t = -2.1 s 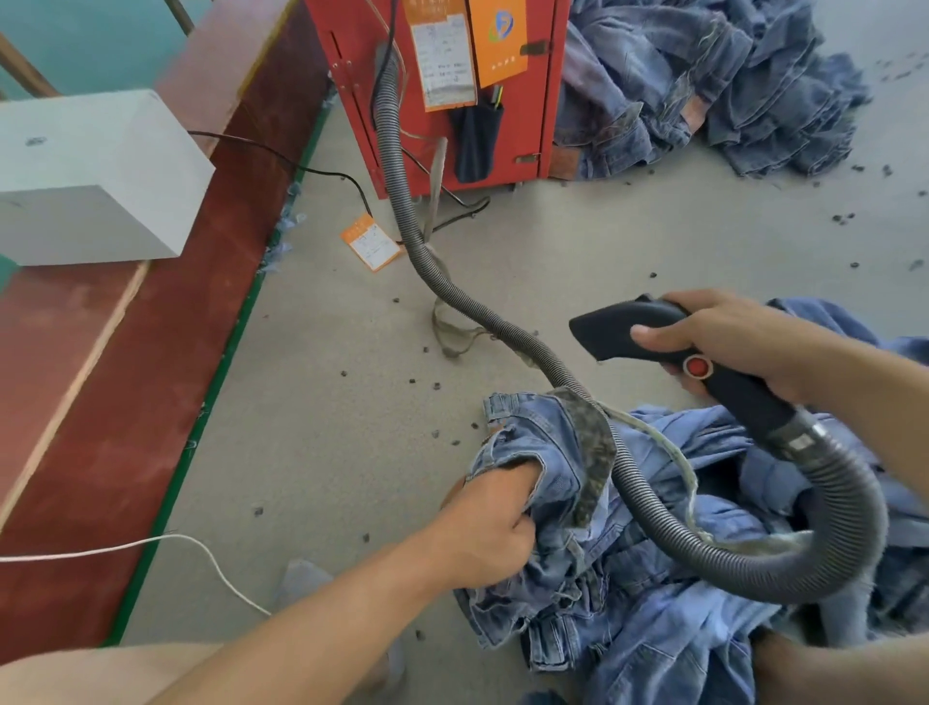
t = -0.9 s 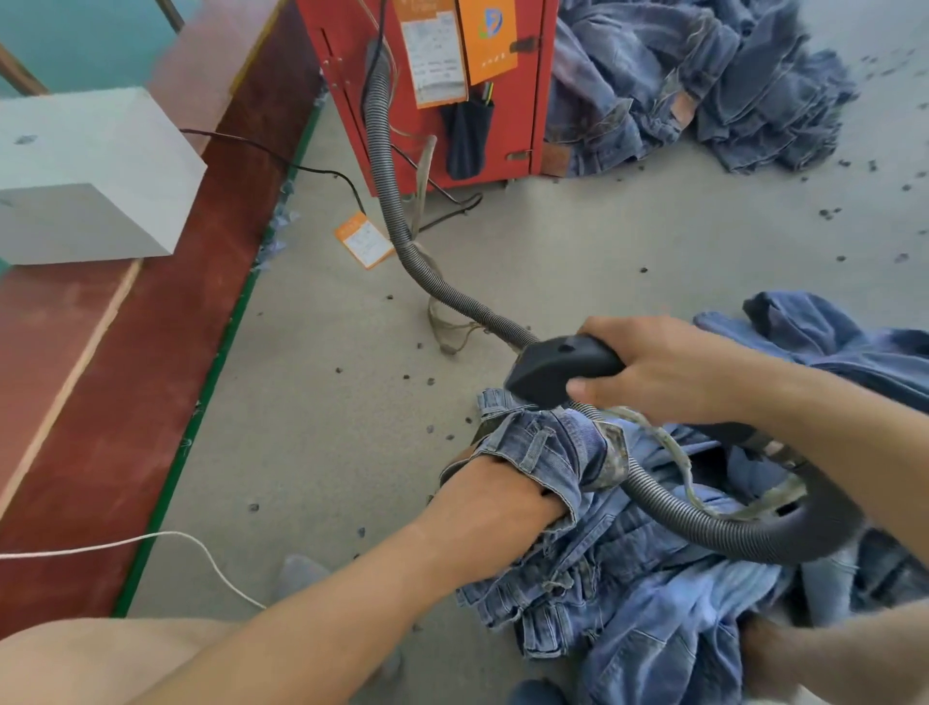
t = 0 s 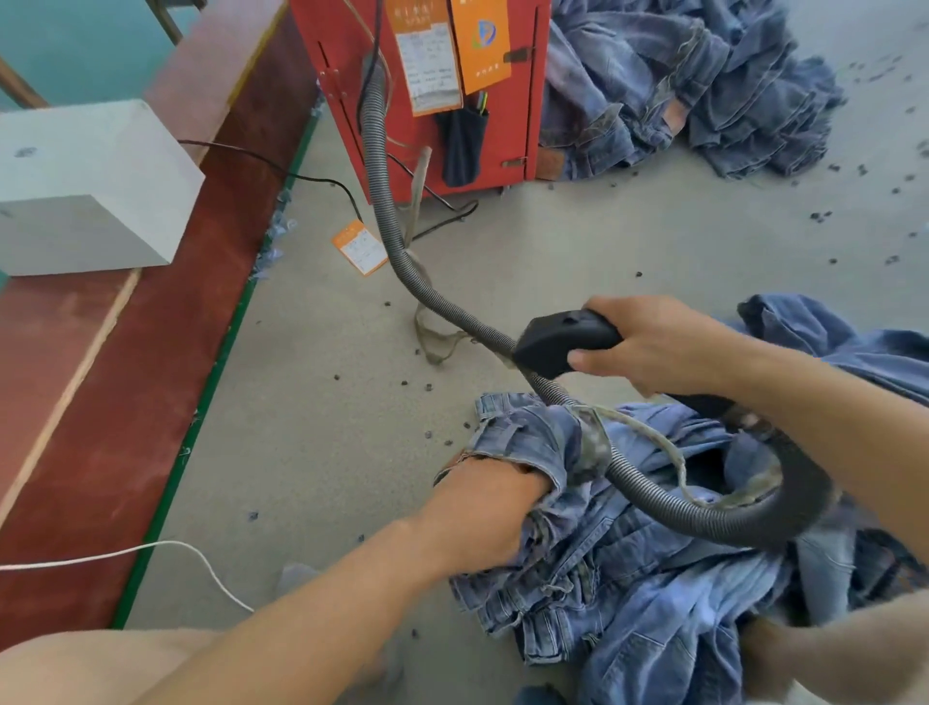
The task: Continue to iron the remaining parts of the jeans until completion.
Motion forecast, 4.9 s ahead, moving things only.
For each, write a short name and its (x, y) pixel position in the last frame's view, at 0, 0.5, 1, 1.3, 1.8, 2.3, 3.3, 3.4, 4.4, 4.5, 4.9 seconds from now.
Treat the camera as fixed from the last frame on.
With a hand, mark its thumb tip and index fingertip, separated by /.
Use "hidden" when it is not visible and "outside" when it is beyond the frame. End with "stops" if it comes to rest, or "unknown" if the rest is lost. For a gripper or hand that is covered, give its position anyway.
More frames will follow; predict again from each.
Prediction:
black handheld trimmer with grey hose: (581, 343) (635, 333) (598, 391) (598, 393) (559, 408) (551, 429) (643, 230) (630, 286) (612, 336) (621, 326) (646, 315)
blue jeans with brown leather patch: (552, 454) (500, 464) (503, 487) (487, 471) (497, 477) (504, 490) (539, 444) (539, 444) (529, 393) (520, 393) (536, 369)
left hand: (509, 503)/(539, 482) (427, 410)/(445, 415) (452, 452)/(380, 480) (417, 407)/(441, 429) (427, 371)/(460, 413) (423, 419)/(467, 431) (461, 449)/(454, 467) (455, 462)/(445, 468) (406, 383)/(407, 386) (384, 354)/(383, 352) (400, 299)/(412, 240)
right hand: (568, 354)/(588, 345) (632, 351)/(638, 324) (595, 410)/(595, 384) (597, 412)/(597, 386) (554, 425)/(564, 404) (548, 450)/(558, 426) (642, 266)/(645, 202) (636, 324)/(620, 265) (619, 363)/(605, 323) (626, 355)/(615, 315) (654, 338)/(640, 301)

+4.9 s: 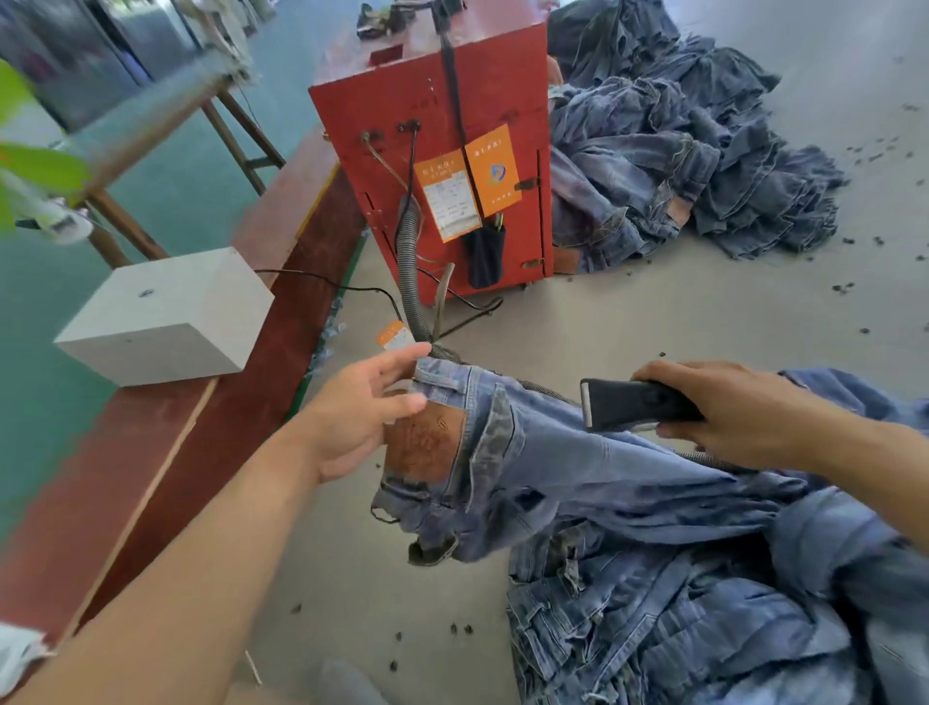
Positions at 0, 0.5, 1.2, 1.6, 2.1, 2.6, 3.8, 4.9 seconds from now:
black handheld trimmer with grey hose: (643, 404) (636, 411) (545, 453) (563, 396) (602, 361) (607, 394) (562, 445) (556, 453)
blue jeans with brown leather patch: (544, 458) (538, 466) (510, 498) (524, 474) (530, 474) (517, 494) (527, 515) (529, 516)
left hand: (423, 400)/(433, 350) (432, 399)/(451, 382) (429, 384)/(431, 345) (422, 371)/(436, 344) (437, 389)/(452, 399) (418, 429)/(441, 417) (455, 448)/(477, 395) (468, 402)/(525, 411)
right hand: (655, 425)/(635, 392) (644, 433)/(627, 397) (553, 467)/(532, 429) (570, 418)/(552, 379) (609, 391)/(591, 347) (621, 429)/(597, 382) (580, 463)/(553, 426) (571, 471)/(554, 442)

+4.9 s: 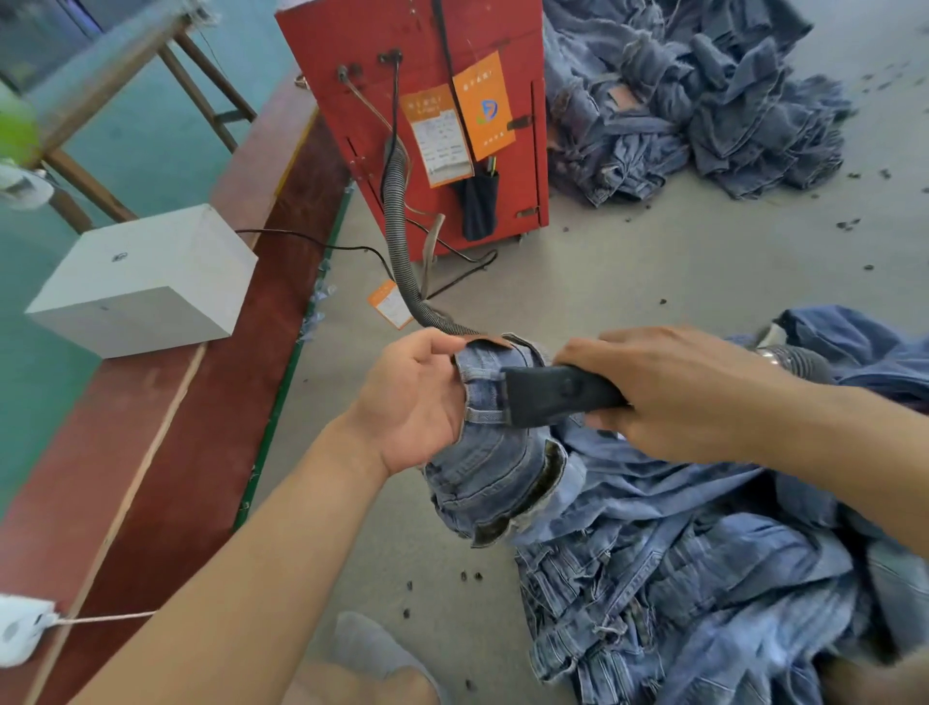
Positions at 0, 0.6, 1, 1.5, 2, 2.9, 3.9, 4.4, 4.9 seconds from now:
black handheld trimmer with grey hose: (569, 394) (579, 338) (574, 349) (631, 284) (700, 306) (644, 269) (636, 355) (742, 360) (733, 371)
blue jeans with brown leather patch: (540, 462) (558, 453) (563, 453) (557, 447) (533, 453) (621, 463) hidden hidden hidden
light blue jeans with brown leather patch: hidden hidden hidden hidden hidden hidden (620, 480) (659, 477) (629, 472)
left hand: (474, 346)/(535, 353) (459, 316)/(551, 349) (459, 319)/(543, 348) (458, 331)/(509, 358) (399, 390)/(408, 377) (516, 515)/(509, 520) (546, 461)/(549, 496) (554, 419)/(561, 425) (538, 450)/(562, 442)
right hand: (585, 412)/(567, 383) (589, 373)/(578, 333) (584, 384)/(567, 340) (642, 317)/(630, 275) (708, 335)/(683, 290) (663, 286)/(633, 250) (640, 382)/(632, 338) (732, 388)/(743, 343) (728, 411)/(749, 367)

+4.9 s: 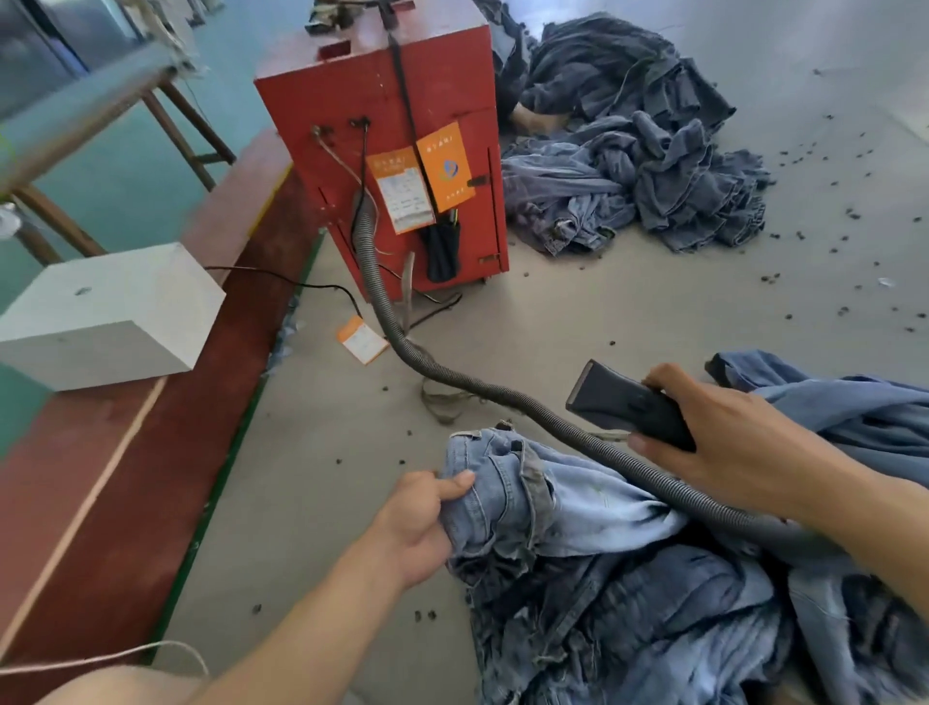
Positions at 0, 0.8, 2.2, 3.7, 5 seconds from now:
black handheld trimmer with grey hose: (636, 408) (608, 416) (567, 512) (566, 460) (586, 416)
light blue jeans with brown leather patch: (559, 501) (550, 516) (533, 584) (533, 567) (539, 562)
left hand: (477, 481)/(500, 474) (485, 482)/(509, 469) (479, 553)/(479, 551) (508, 553)/(506, 554) (511, 533)/(509, 530)
right hand: (632, 444)/(649, 405) (608, 447)/(602, 413) (558, 531)/(576, 514) (551, 459)/(567, 467) (572, 423)/(594, 424)

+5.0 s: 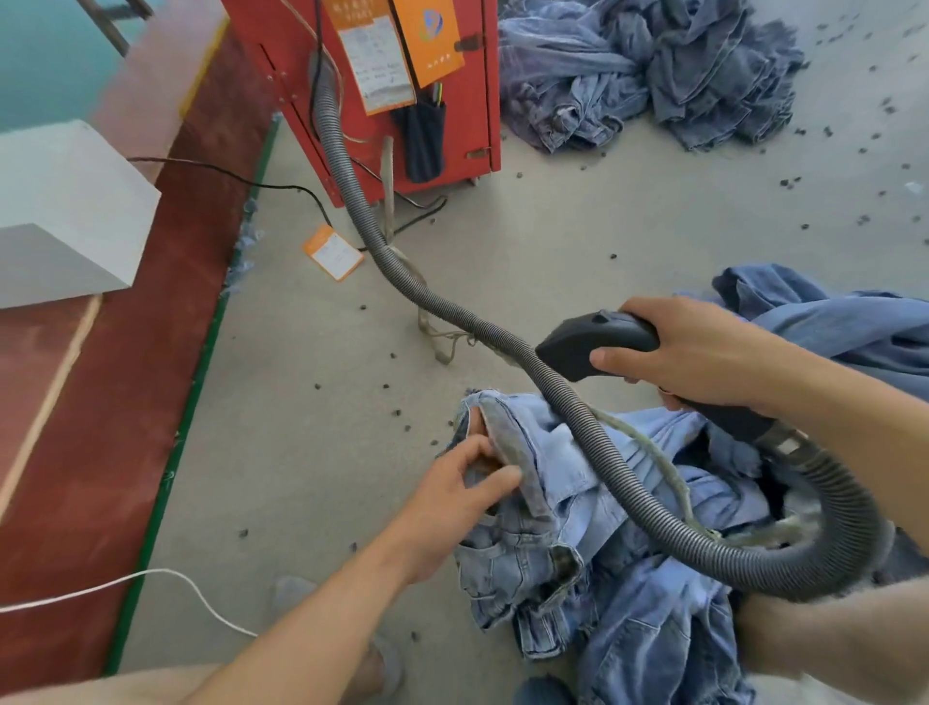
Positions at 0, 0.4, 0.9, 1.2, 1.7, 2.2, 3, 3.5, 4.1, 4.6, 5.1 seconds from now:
black handheld trimmer with grey hose: (610, 342) (594, 368) (592, 328) (587, 362) (583, 408) (556, 425) (570, 400) (597, 436) (611, 365) (600, 422) (611, 388)
light blue jeans with brown leather patch: (549, 501) (529, 485) (525, 485) (527, 482) (520, 472) (524, 476) (522, 469) (503, 437) (531, 427) (507, 397) (510, 387)
left hand: (517, 471)/(515, 468) (444, 424)/(471, 429) (408, 424)/(400, 435) (518, 519)/(436, 480) (472, 491)/(475, 483) (501, 466)/(521, 445) (512, 452)/(492, 472) (460, 411)/(473, 413) (500, 405)/(508, 364) (491, 397)/(493, 407) (504, 339)/(493, 371)
right hand: (593, 350)/(618, 351) (587, 390)/(601, 367) (581, 342)/(610, 334) (579, 382)/(603, 359) (582, 432)/(594, 402) (544, 438)/(558, 423) (564, 414)/(578, 399) (591, 452)/(593, 423) (603, 382)/(620, 362) (602, 443)/(604, 416) (596, 401)/(614, 391)

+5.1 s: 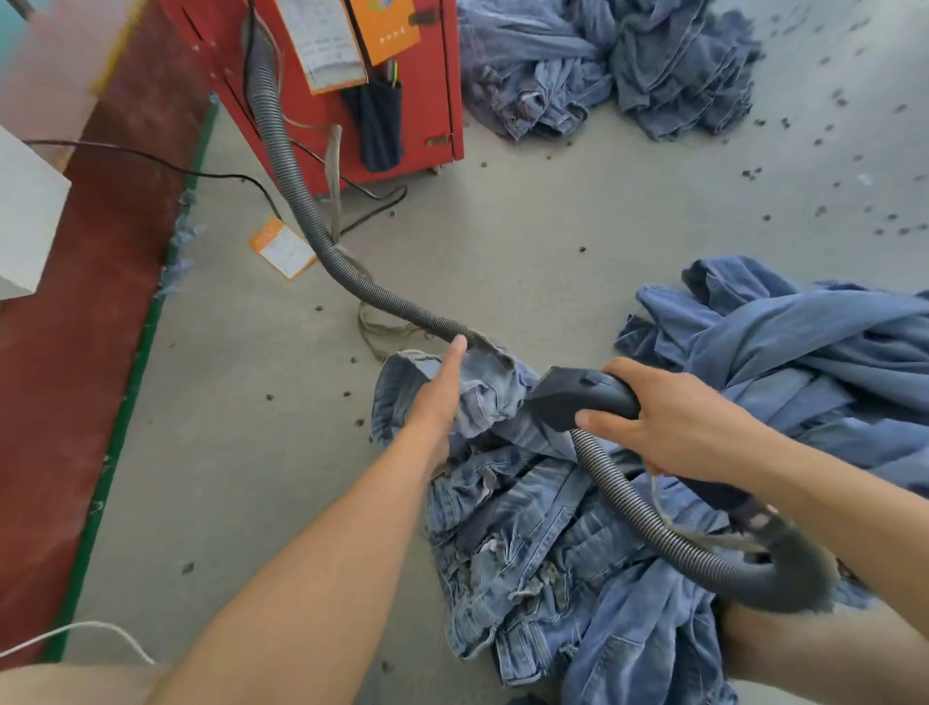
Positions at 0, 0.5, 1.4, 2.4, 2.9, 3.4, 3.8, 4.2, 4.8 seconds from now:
black handheld trimmer with grey hose: (592, 398) (616, 378) (562, 387) (520, 404) (607, 391) (609, 415) (617, 403) (624, 391) (583, 380)
light blue jeans with brown leather patch: (482, 395) (496, 389) (475, 430) (494, 465) (483, 440) (496, 442) (493, 426) (496, 426) (489, 422)
left hand: (474, 344)/(463, 377) (484, 370)/(508, 367) (439, 407)/(483, 399) (387, 386)/(497, 409) (381, 417)/(394, 427) (465, 437)/(498, 445) (469, 453)/(481, 447) (417, 425)/(472, 408) (440, 444)/(476, 427)
right hand: (577, 413)/(595, 401) (584, 353)/(596, 370) (546, 393)/(563, 397) (507, 423)/(522, 406) (601, 413)/(594, 374) (638, 400)/(593, 387) (621, 398)/(597, 377) (629, 394)/(615, 374) (589, 384)/(573, 362)

